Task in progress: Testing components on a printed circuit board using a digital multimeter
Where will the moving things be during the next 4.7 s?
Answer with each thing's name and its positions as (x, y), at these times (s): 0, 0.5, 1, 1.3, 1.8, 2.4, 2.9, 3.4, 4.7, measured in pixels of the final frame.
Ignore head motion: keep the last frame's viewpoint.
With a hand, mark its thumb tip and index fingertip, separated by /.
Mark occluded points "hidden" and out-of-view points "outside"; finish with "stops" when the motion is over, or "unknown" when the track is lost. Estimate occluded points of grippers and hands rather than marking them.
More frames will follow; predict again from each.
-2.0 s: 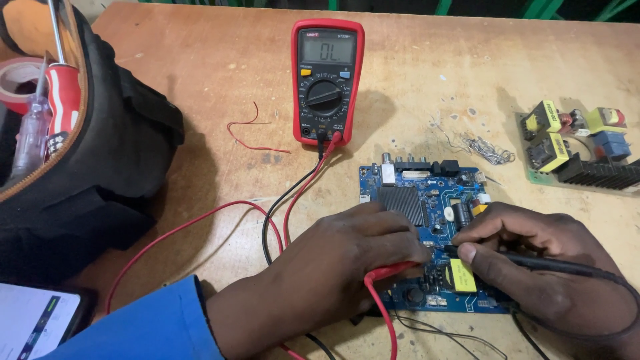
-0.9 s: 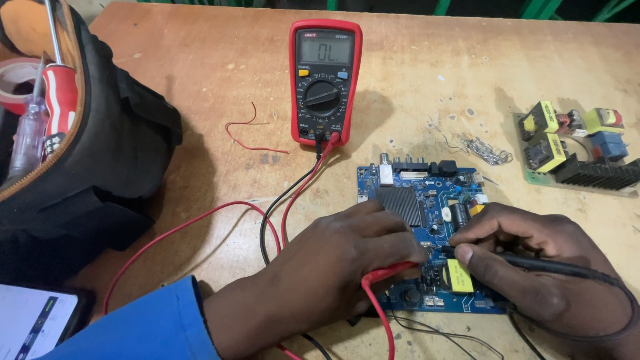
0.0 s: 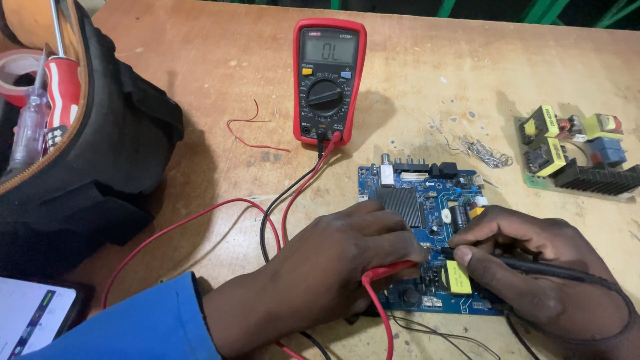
red multimeter probe: (390, 270) (389, 270) (390, 269) (390, 265) (389, 263) (390, 264) (387, 258) (390, 240) (393, 240)
black multimeter probe: (520, 265) (519, 265) (521, 263) (519, 260) (518, 261) (518, 261) (519, 261) (519, 242) (511, 231)
left hand: (416, 272)/(421, 266) (415, 276)/(419, 268) (416, 274)/(420, 266) (416, 268)/(418, 261) (415, 268)/(418, 260) (415, 268)/(417, 260) (414, 266)/(416, 258) (414, 255)/(414, 245) (416, 252)/(417, 244)
right hand: (453, 248)/(448, 253) (453, 249)/(449, 255) (456, 249)/(449, 252) (454, 245)/(445, 247) (455, 246)/(452, 251) (454, 246)/(450, 251) (453, 247)/(447, 250) (465, 242)/(454, 231) (453, 240)/(451, 250)

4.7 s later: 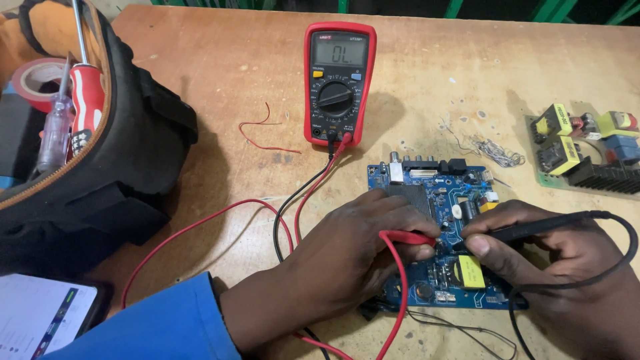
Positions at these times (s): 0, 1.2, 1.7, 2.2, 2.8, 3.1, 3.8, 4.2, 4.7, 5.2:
red multimeter probe: (409, 238) (395, 219) (405, 234) (405, 235) (405, 235) (398, 216) (366, 170) (364, 174) (376, 189) (421, 231)
black multimeter probe: (527, 230) (534, 231) (497, 198) (466, 191) (466, 193) (467, 193) (493, 189) (539, 232) (510, 198) (489, 214)
left hand: (433, 250)/(433, 243) (423, 232)/(417, 234) (426, 251)/(427, 241) (428, 251)/(427, 243) (429, 250)/(427, 243) (421, 229)/(422, 216) (388, 177)/(390, 164) (387, 177)/(390, 169) (413, 199)/(407, 198) (434, 232)/(438, 213)
right hand: (467, 240)/(465, 249) (479, 234)/(471, 237) (464, 200)/(453, 174) (439, 196)/(423, 172) (440, 200)/(423, 173) (440, 198)/(424, 171) (465, 187)/(442, 168) (502, 232)/(476, 232) (483, 197)/(457, 174) (464, 211)/(428, 192)

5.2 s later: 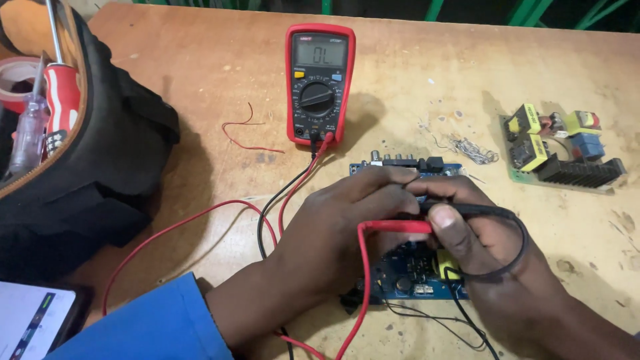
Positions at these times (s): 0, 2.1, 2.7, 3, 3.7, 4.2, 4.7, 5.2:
red multimeter probe: (399, 227) hidden (502, 252) (494, 244) (503, 234) (503, 231) stops
black multimeter probe: (462, 210) (344, 172) (344, 171) (348, 178) stops
left hand: (411, 228)/(415, 209) (369, 181)/(369, 177) (364, 176)/(367, 171) (369, 183)/(371, 177) stops
right hand: (438, 208)/(407, 190) (574, 258)/(587, 262) (446, 235)/(436, 230) (439, 241)/(432, 234) (459, 229)/(445, 234) (459, 229)/(448, 240) stops

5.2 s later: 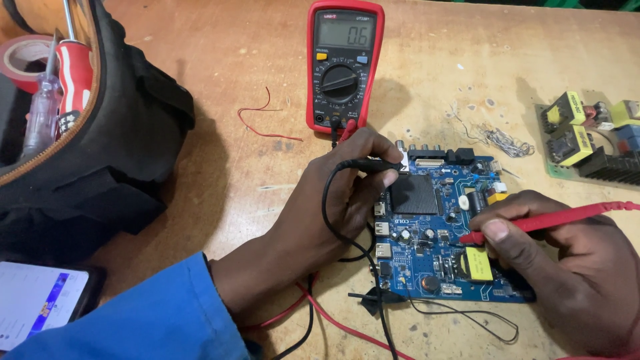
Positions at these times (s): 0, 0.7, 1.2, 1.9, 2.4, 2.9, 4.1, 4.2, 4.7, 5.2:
right hand: (491, 220)/(474, 236) (491, 217)/(474, 234) (492, 216)/(474, 233) (492, 217)/(475, 236) (499, 211)/(478, 222) (494, 213)/(476, 231) (493, 212)/(475, 227) (492, 211)/(474, 227) (491, 221)/(470, 233) (487, 221)/(467, 235)

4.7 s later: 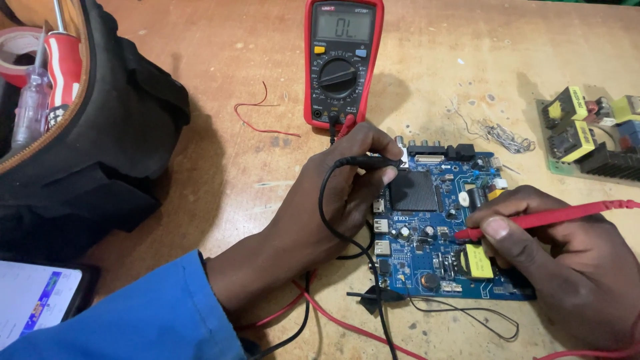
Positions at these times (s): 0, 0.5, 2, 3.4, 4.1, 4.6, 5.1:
black multimeter probe: (369, 161) (368, 162) (368, 161) (410, 215) (367, 153) stops
left hand: (389, 169)/(395, 162) (389, 170)/(395, 162) (389, 169)/(395, 162) (431, 225)/(436, 221) (392, 162)/(396, 159) stops

